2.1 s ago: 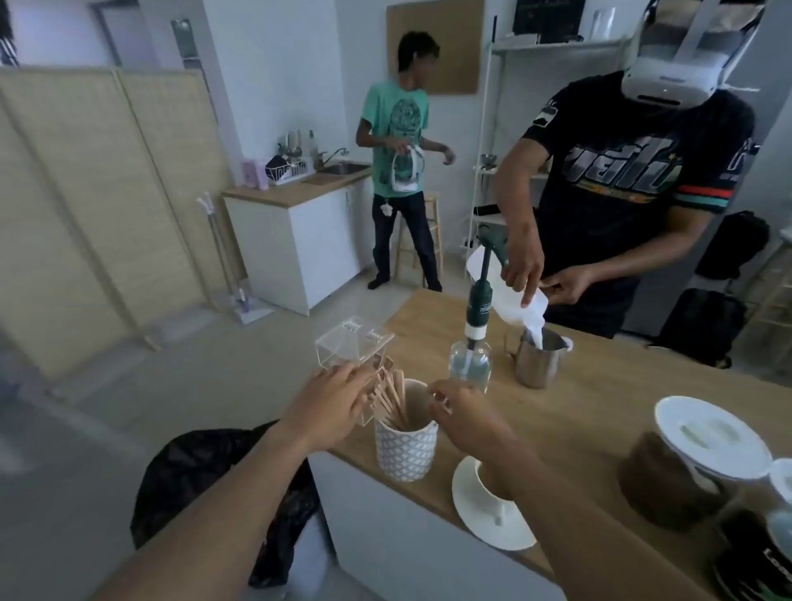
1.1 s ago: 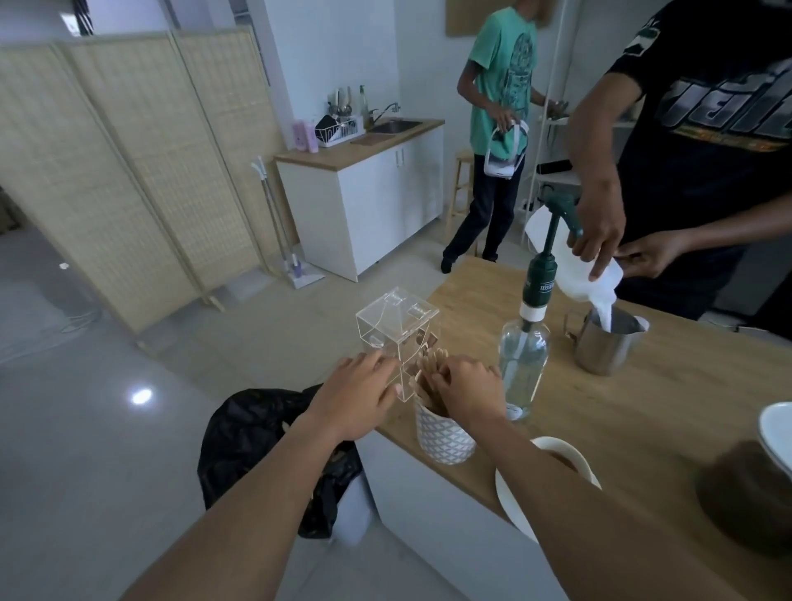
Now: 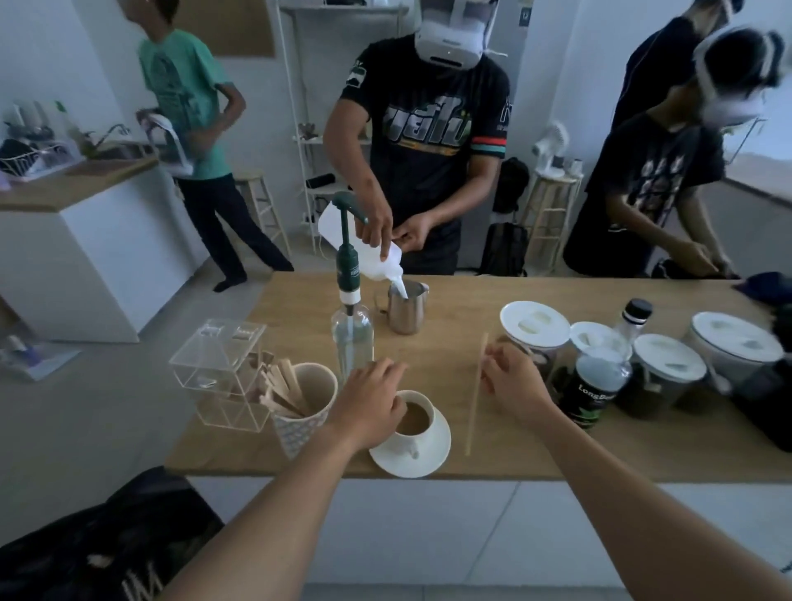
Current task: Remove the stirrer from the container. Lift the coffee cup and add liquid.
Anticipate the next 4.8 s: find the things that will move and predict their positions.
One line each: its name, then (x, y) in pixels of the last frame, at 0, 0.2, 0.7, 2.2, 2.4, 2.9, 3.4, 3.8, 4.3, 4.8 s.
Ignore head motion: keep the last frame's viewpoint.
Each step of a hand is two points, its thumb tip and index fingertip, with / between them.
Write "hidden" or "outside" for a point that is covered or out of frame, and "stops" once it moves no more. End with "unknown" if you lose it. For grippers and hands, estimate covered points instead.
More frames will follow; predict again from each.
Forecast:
wooden stirrer: (476, 397) (476, 412) (443, 413) (450, 402) stops
white coffee cup: (412, 423) (412, 423) (412, 423) (411, 418) (415, 398) (405, 338) (382, 286) (383, 277) (385, 277) (377, 269)
green pump head: (348, 204) (348, 204) (348, 204) (348, 204) (348, 204) (348, 204) (348, 204) (344, 197) (350, 220) (348, 227)
left hand: (399, 395)/(406, 362) (409, 421)/(401, 378) (393, 451)/(374, 398) (418, 445)/(405, 399) (420, 430)/(406, 386) (396, 368)/(393, 324) (362, 315)/(365, 273) (363, 167)/(344, 160) (357, 195)/(363, 214) (349, 196)/(352, 216)
right hand: (486, 359)/(484, 363) (480, 386)/(473, 391) (442, 408)/(435, 412) (412, 442)/(413, 406) (411, 426)/(413, 385) (401, 373)/(404, 320) (377, 318)/(384, 266) (379, 310)/(389, 261) (378, 308)/(390, 262) (370, 300)/(385, 256)

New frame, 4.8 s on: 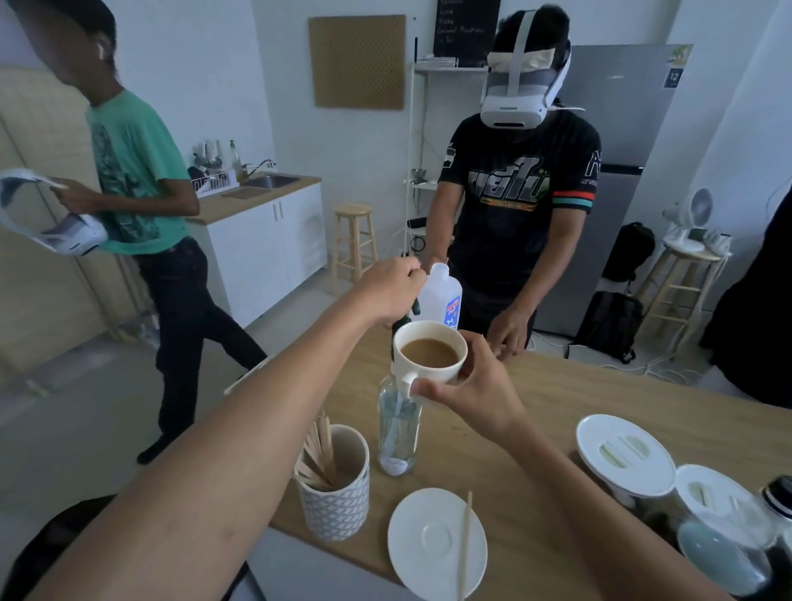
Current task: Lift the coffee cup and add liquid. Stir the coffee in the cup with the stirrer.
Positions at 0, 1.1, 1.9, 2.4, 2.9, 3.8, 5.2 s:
white coffee cup: (428, 354) (425, 352) (443, 372) (454, 416) (446, 476) (435, 524) (438, 528)
green pump head: (410, 301) (418, 297) (412, 283) stops
left hand: (415, 271)/(414, 292) (421, 263)/(410, 285) (403, 370)/(414, 335) (440, 451)/(445, 396) (439, 513)/(442, 454) (431, 558)/(435, 496) (407, 557)/(403, 506)
right hand: (411, 390)/(442, 340) (406, 386)/(436, 335) (428, 411)/(453, 353) (441, 456)/(465, 393) (437, 518)/(453, 450) (427, 554)/(441, 500) outside/(460, 588)

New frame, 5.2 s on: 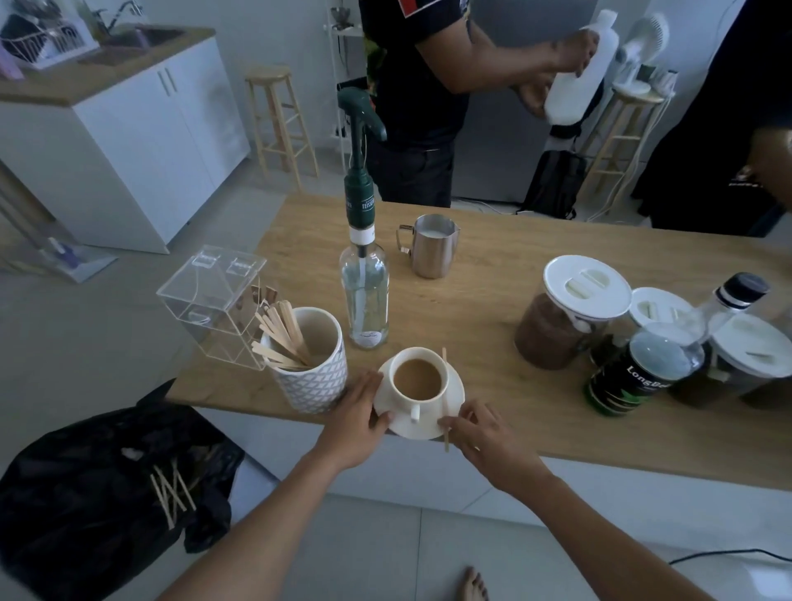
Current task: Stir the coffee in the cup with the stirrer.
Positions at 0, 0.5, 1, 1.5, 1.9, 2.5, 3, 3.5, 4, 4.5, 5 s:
wooden stirrer: (445, 397) (441, 409) (430, 380) (415, 389) (415, 378) (406, 380) (411, 376) (420, 386) (419, 388) (410, 391) (401, 390)
right hand: (455, 442)/(442, 423) (455, 437)/(448, 431) (479, 352)/(475, 351) (475, 354)/(469, 371) (475, 350)/(468, 367) (465, 352)/(456, 369) (469, 351)/(460, 366) (476, 350)/(469, 365) (477, 353)/(465, 365) (469, 356)/(458, 369) (460, 358)/(448, 367)

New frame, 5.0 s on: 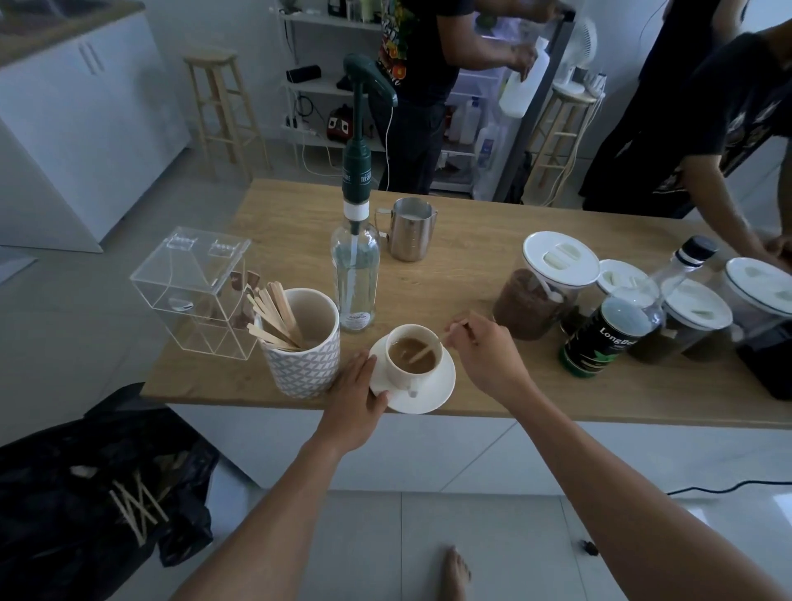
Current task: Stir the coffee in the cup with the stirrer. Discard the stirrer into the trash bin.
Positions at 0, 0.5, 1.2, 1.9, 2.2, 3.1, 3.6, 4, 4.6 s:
wooden stirrer: (436, 343) (441, 334) (448, 343) (450, 335) (454, 344) (459, 369) (458, 397) (461, 388) (296, 428)
left hand: (385, 388)/(372, 353) (385, 388)/(371, 353) (384, 389)/(372, 353) (384, 388)/(372, 353) (384, 389)/(372, 354) (380, 402)/(369, 367) (376, 434)/(358, 398) (377, 467)/(355, 427) (231, 515)/(221, 552)
right hand: (459, 327)/(447, 337) (461, 319)/(454, 334) (465, 330)/(452, 342) (471, 328)/(455, 333) (477, 329)/(465, 343) (480, 366)/(458, 369) (485, 427)/(463, 416) (472, 444)/(456, 426) (318, 504)/(304, 496)

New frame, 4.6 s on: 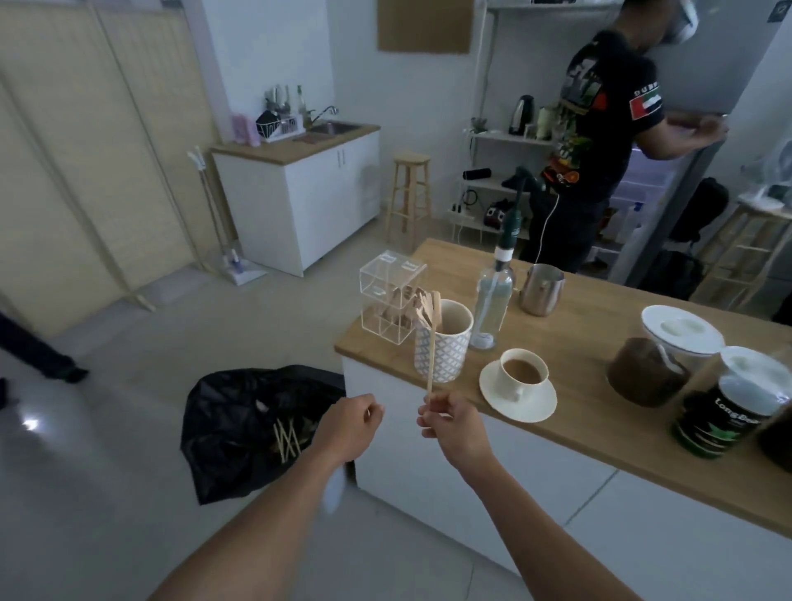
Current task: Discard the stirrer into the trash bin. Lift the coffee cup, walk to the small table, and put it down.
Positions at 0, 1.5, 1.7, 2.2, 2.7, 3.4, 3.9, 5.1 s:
white coffee cup: (521, 374) (521, 374) (521, 374) (521, 374) (521, 374) (517, 373) (551, 387) outside
white saucer: (517, 390) (517, 390) (517, 390) (517, 390) (517, 390) (513, 393) (544, 405) outside
left hand: (381, 405)/(368, 426) (255, 357)/(248, 381) (290, 345)/(280, 366) (396, 378)/(391, 390) (493, 377)/(487, 378) (500, 349)/(500, 360) (537, 362)/(536, 376) outside
right hand: (432, 418)/(425, 408) (289, 338)/(288, 356) (309, 331)/(315, 347) (433, 387)/(445, 404) (563, 394)/(568, 423) (541, 367)/(534, 381) (573, 387)/(569, 398) outside

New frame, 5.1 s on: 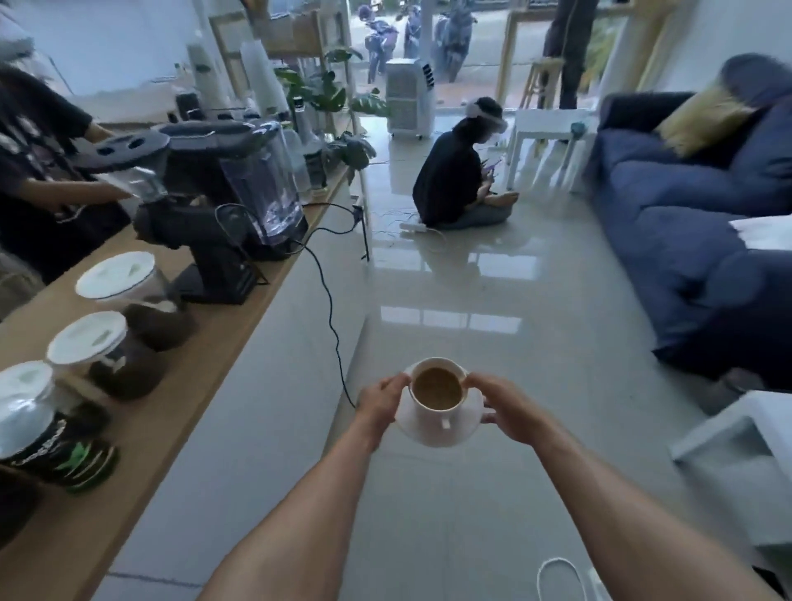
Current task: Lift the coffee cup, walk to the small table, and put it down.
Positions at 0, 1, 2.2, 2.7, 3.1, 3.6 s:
white coffee cup: (437, 389) (710, 355) outside outside outside outside
white saucer: (437, 408) (694, 372) outside outside outside outside
left hand: (412, 377)/(413, 386) (695, 323)/(687, 339) outside outside outside outside
right hand: (460, 385)/(453, 386) (746, 356)/(729, 360) outside outside outside outside

